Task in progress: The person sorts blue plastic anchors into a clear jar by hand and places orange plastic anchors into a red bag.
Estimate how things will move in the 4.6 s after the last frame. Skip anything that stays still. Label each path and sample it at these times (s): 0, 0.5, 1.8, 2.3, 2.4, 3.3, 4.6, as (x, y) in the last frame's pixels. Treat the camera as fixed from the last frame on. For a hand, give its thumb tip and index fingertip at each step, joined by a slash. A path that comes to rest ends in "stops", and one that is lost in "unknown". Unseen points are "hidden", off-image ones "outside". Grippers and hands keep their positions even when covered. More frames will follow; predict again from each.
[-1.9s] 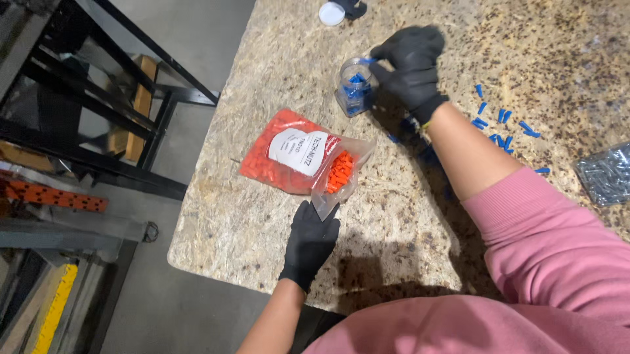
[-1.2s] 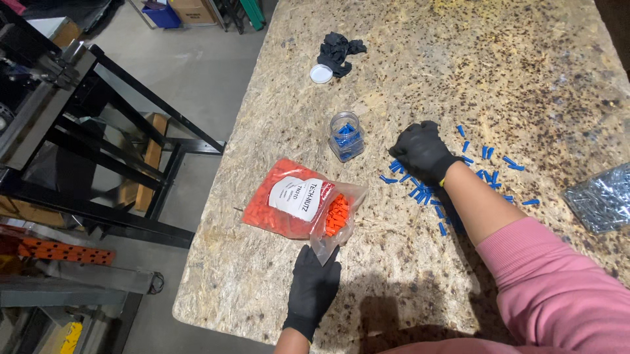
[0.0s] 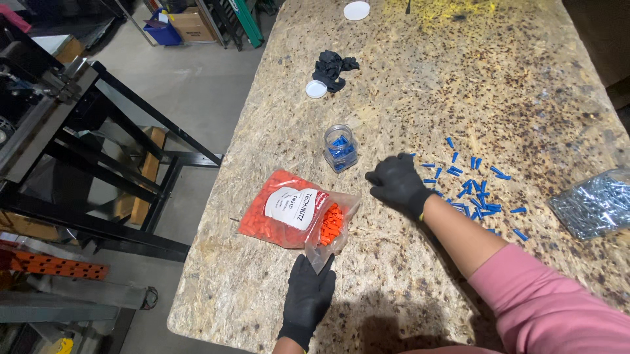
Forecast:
right hand: (374, 191)/(381, 190) (373, 170)/(367, 167) (388, 171)/(389, 178) (339, 128)/(336, 119) (354, 125)/(366, 135) (374, 179)/(378, 175) (404, 179)/(389, 171)

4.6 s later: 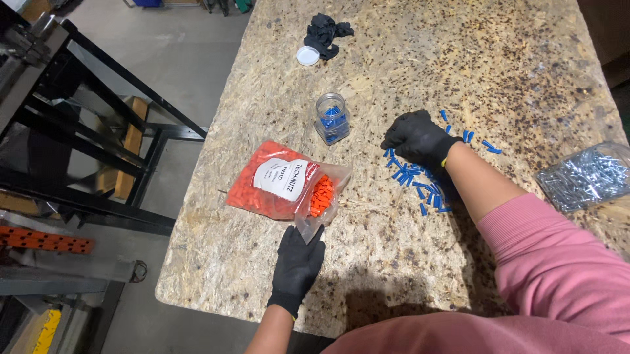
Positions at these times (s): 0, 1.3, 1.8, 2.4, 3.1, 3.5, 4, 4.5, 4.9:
right hand: (397, 154)/(382, 146) (353, 96)/(373, 109) (382, 155)/(379, 149) (326, 107)/(325, 102) (380, 172)/(379, 169) (382, 170)/(381, 169) (406, 167)/(423, 168) (386, 161)/(393, 162) (372, 159)/(393, 155)

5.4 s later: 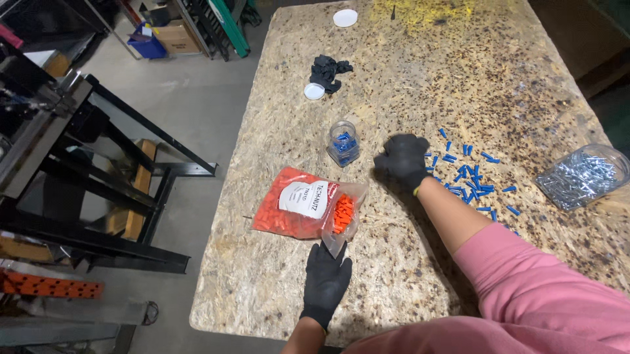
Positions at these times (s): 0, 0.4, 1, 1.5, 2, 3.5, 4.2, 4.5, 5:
left hand: (350, 262)/(346, 238) (352, 263)/(346, 239) (356, 270)/(348, 244) (359, 272)/(351, 245) (357, 271)/(352, 247) stops
right hand: (377, 157)/(390, 159) (363, 113)/(371, 121) (410, 172)/(420, 174) (407, 181)/(414, 181) (356, 121)/(369, 132) (346, 133)/(349, 128) (416, 192)/(419, 202) (409, 199)/(418, 196) (356, 138)/(359, 139)

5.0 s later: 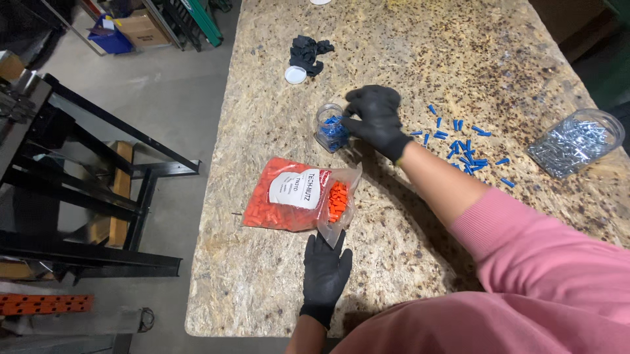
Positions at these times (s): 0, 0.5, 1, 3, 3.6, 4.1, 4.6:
right hand: (342, 117)/(344, 118) (401, 150)/(407, 148) (408, 158)/(407, 163) (342, 88)/(344, 87) (357, 83)/(357, 78) (435, 98)/(445, 104) (377, 79)/(376, 75)

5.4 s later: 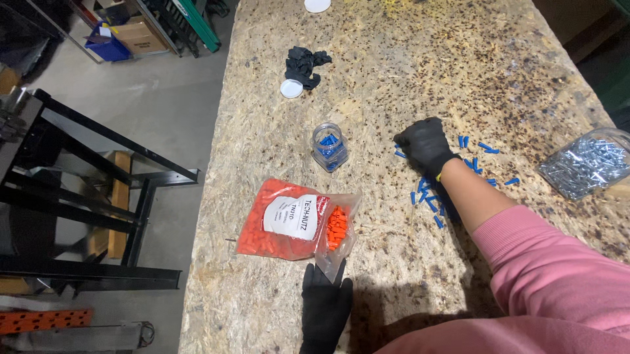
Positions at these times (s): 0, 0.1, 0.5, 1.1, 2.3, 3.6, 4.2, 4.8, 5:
blue plastic anchor: (398, 146) (399, 145) (348, 127) hidden hidden hidden hidden hidden hidden
left hand: (348, 281)/(344, 257) (348, 281)/(345, 258) (342, 276)/(340, 288) (342, 278)/(341, 277) (339, 281)/(340, 285) stops
right hand: (412, 151)/(404, 150) (409, 149)/(406, 153) (349, 126)/(348, 126) (402, 155)/(407, 163) (420, 151)/(415, 153) (424, 155)/(424, 154) (361, 117)/(359, 109) (387, 146)/(397, 156) (335, 141)/(334, 139)

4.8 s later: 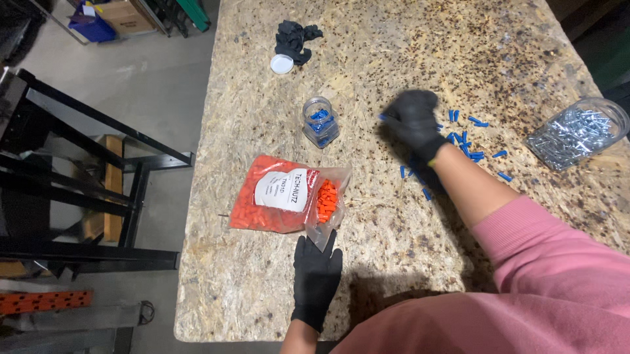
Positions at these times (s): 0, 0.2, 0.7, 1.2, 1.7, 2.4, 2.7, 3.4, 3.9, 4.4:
left hand: (330, 250)/(333, 257) (329, 253)/(333, 259) (337, 250)/(334, 229) stops
right hand: (378, 118)/(387, 128) (325, 113)/(324, 111) (421, 107)/(432, 109) (442, 95)/(441, 99) (427, 114)/(430, 110) (377, 112)/(376, 103) (392, 171)/(396, 171) (333, 111)/(335, 107) (406, 123)/(409, 120) (405, 179)/(407, 180)

